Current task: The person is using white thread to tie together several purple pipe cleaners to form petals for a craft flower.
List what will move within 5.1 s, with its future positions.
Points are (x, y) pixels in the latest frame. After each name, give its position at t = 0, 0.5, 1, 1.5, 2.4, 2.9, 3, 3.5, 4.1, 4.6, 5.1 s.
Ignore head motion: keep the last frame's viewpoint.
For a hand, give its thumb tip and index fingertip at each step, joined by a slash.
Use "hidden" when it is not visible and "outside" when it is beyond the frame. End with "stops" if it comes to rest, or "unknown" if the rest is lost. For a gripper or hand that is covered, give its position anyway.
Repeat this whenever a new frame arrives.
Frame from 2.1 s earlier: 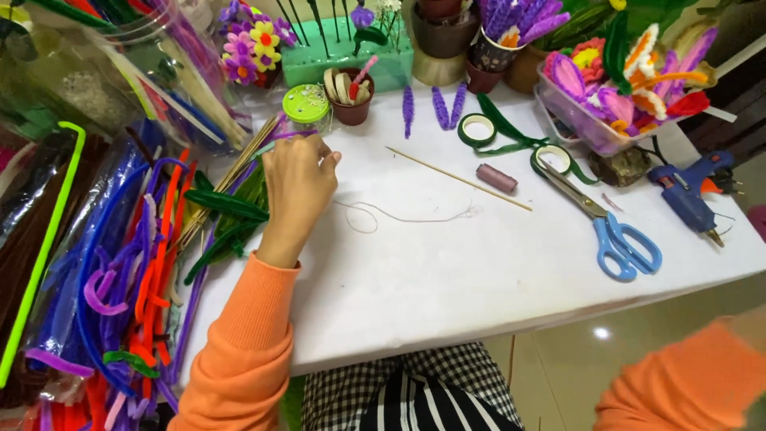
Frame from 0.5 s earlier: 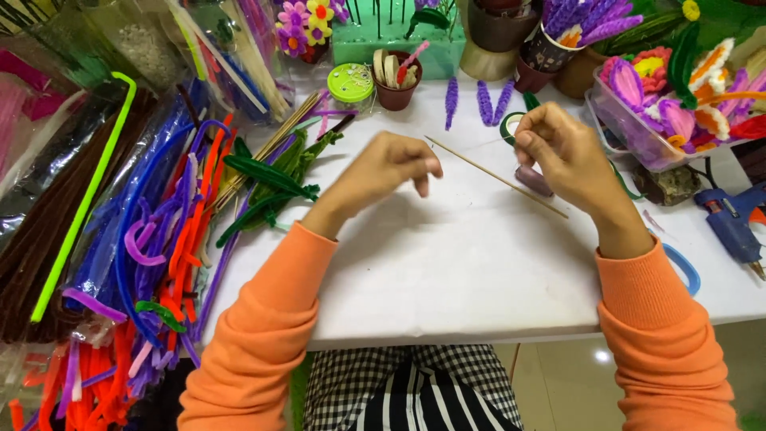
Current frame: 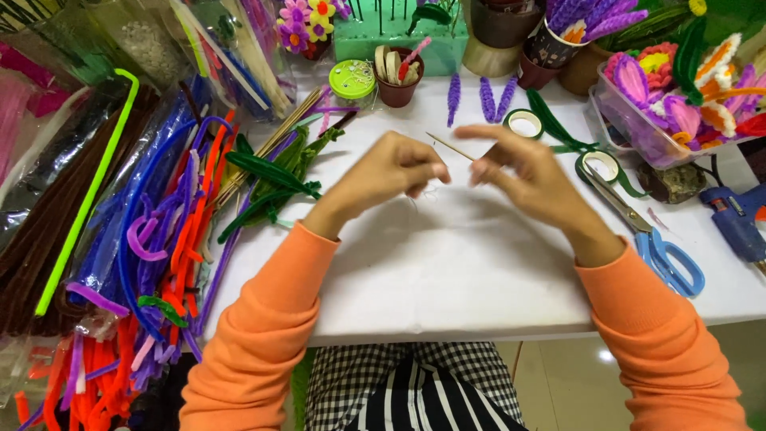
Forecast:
thin thread: (416, 199) (392, 189) (413, 187) (401, 185) (444, 186) (445, 185) (445, 186) (443, 183) (438, 179) stops
left hand: (443, 170)/(450, 178) (404, 143)/(411, 152) (370, 185)/(380, 187) (358, 129)/(359, 114) (433, 191)/(430, 193) (432, 190)/(430, 192) (432, 190)/(430, 192) (424, 187)/(423, 189) (398, 179)/(397, 182) stops
right hand: (470, 165)/(455, 126) (497, 154)/(493, 151) (508, 175)/(508, 183) (530, 170)/(527, 158) (509, 145)/(506, 150) (485, 174)/(482, 167) (479, 182)/(477, 176) (488, 169)/(493, 169) (499, 164)/(502, 165) (487, 168)/(488, 167) (507, 164)/(507, 166)

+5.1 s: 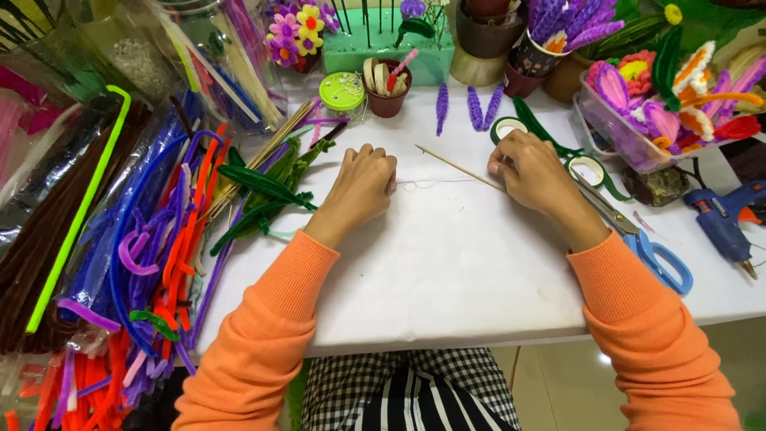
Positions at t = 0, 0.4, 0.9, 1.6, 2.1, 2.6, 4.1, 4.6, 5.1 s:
thin thread: (431, 182) (430, 181) (449, 180) (481, 114) (444, 143) (415, 166) (398, 172) stops
left hand: (389, 187)/(387, 187) (392, 180)/(388, 180) (438, 181)/(438, 160) (383, 129)/(380, 154) (290, 142)/(275, 146) (316, 134)/(298, 146) (539, 366)/(534, 363) (351, 276)/(338, 261) (362, 279)/(332, 255)
right hand: (494, 169)/(495, 171) (490, 179)/(489, 171) (478, 167)/(483, 168) (598, 75)/(598, 93) (569, 112)/(570, 119) (541, 137)/(541, 141) unknown

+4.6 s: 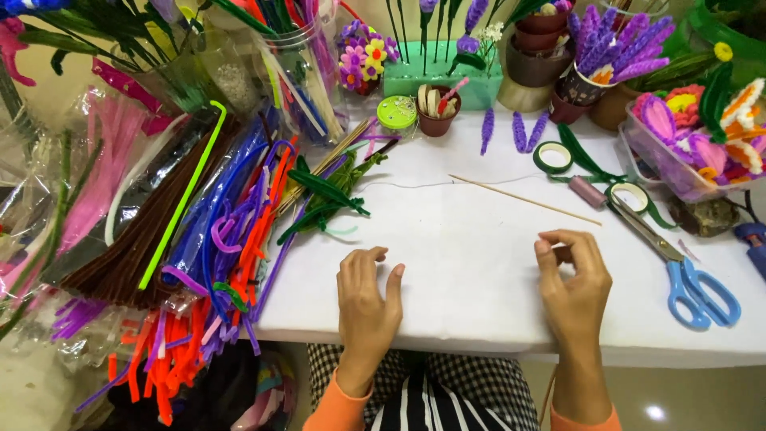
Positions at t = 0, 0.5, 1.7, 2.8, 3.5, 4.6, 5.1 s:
wooden skewer: (525, 200) (525, 200) (525, 200) (525, 200) (525, 200) (635, 208) (647, 120)
purple pipe cleaner: hidden hidden hidden (530, 266) (513, 261) (454, 239) (497, 227)
purple pipe cleaner: hidden hidden hidden (538, 267) (516, 266) (458, 247) (428, 249)
left hand: (398, 266)/(387, 254) (406, 272)/(382, 249) (245, 274)/(242, 278) (452, 279)/(457, 284) (442, 271)/(454, 269) (378, 238)/(368, 248) (500, 217)/(480, 217)
right hand: (540, 243)/(540, 240) (547, 252)/(556, 244) (535, 252)/(533, 251) (525, 267)/(544, 243) (527, 264)/(518, 250) (633, 209)/(603, 199) (657, 133)/(644, 134)

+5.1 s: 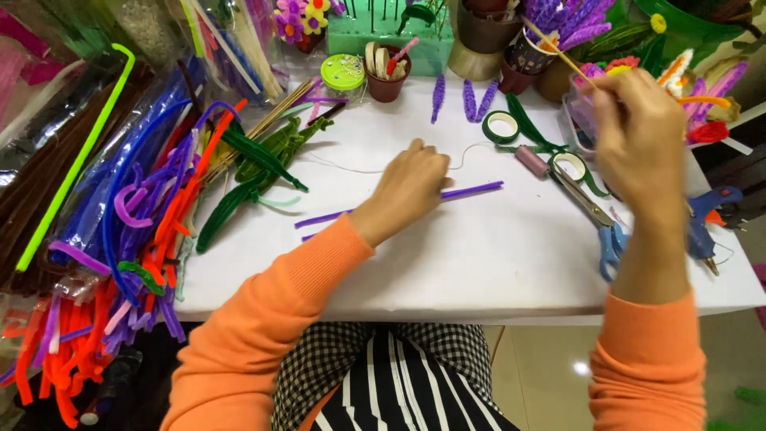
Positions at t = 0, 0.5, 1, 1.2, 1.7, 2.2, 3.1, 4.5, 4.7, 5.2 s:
wooden skewer: (589, 80) (529, 98) (510, 120) (498, 136) (497, 142) (507, 170) (535, 179) (544, 183) (545, 179) (547, 174)
purple pipe cleaner: (445, 196) (407, 201) (426, 167) (431, 200) (442, 221) (434, 265) (579, 153) (525, 69) (487, 51) (484, 54)
left hand: (448, 186)/(429, 186) (452, 196)/(450, 188) (437, 145)/(437, 142) (447, 152)/(447, 147) (462, 175)/(463, 168) (438, 157)/(440, 148) (439, 155)/(439, 148) (447, 147)/(453, 144) (448, 146)/(455, 143) (446, 140)/(455, 144)
right hand: (597, 95)/(585, 96) (526, 96)/(514, 91) (507, 117)/(492, 106) (493, 123)/(481, 117) (485, 129)/(473, 118) (453, 165)/(441, 158) (451, 153)/(448, 152) (458, 140)/(467, 139) (464, 139)/(469, 136) (465, 139)/(457, 140)

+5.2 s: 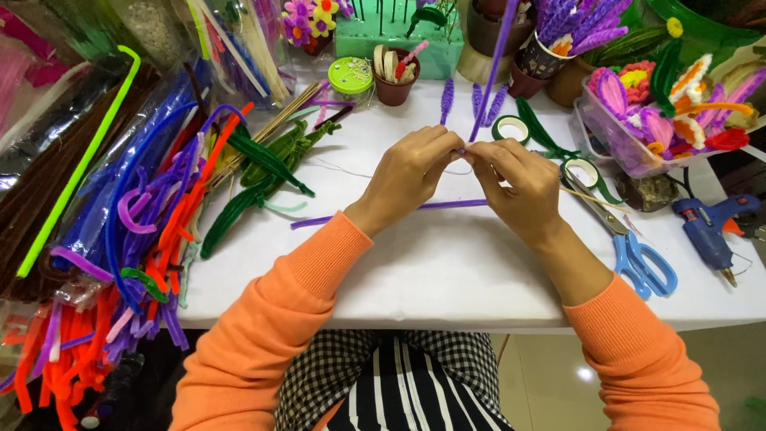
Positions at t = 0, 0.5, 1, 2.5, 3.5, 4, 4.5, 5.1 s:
wooden skewer: (559, 187) (582, 179) (603, 63) (587, 93) (562, 167) (543, 173) (572, 163) (618, 84)
purple pipe cleaner: (496, 62) (504, 48) (495, 30) (610, 151) (581, 162) (470, 156) (469, 148) (561, 72)
left hand: (454, 150)/(463, 154) (464, 150)/(471, 155) (459, 142)/(462, 137) (457, 146)/(460, 149) (456, 161)/(454, 172) (451, 155)/(467, 149) (459, 148)/(463, 156) (465, 144)/(473, 150)
right hand: (473, 149)/(466, 150) (494, 144)/(479, 146) (527, 144)/(524, 144) (477, 139)/(476, 140) (477, 154)/(465, 160) (469, 152)/(473, 149) (475, 150)/(470, 146) (487, 137)/(495, 100)

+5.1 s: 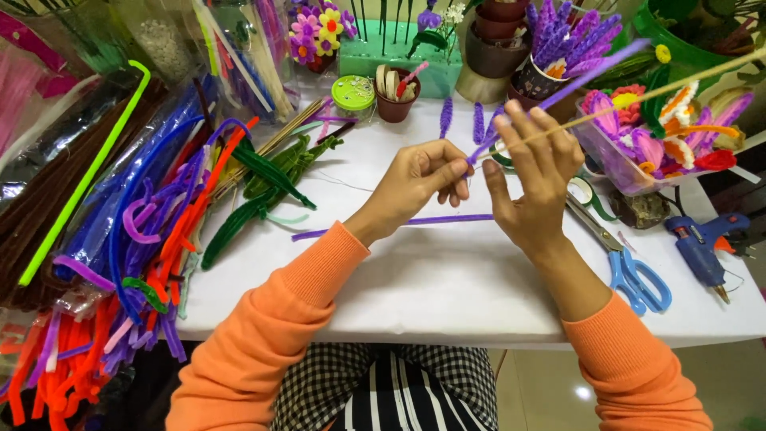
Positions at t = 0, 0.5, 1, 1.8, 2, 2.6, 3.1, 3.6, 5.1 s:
wooden skewer: (610, 109) (577, 117) (562, 161) (705, 27) (677, 47) (615, 91) (563, 133) (522, 155) (554, 98)
purple pipe cleaner: (557, 97) (560, 179) (572, 172) (657, 30) (666, 13) (521, 81) (511, 75) (498, 106) (517, 174)
left hand: (465, 162)/(473, 168) (461, 158)/(463, 167) (454, 169)/(462, 173) (601, 85)/(607, 95) (602, 62)/(603, 79) (473, 169)/(474, 179) (439, 181)/(442, 191) stops
right hand: (487, 156)/(495, 122) (475, 166)/(472, 164) (482, 163)/(478, 165) (404, 291)/(379, 236) (350, 320)/(345, 305) (481, 283)/(470, 283) (465, 163)/(453, 164) (485, 167)/(486, 165) (466, 175)/(459, 178)

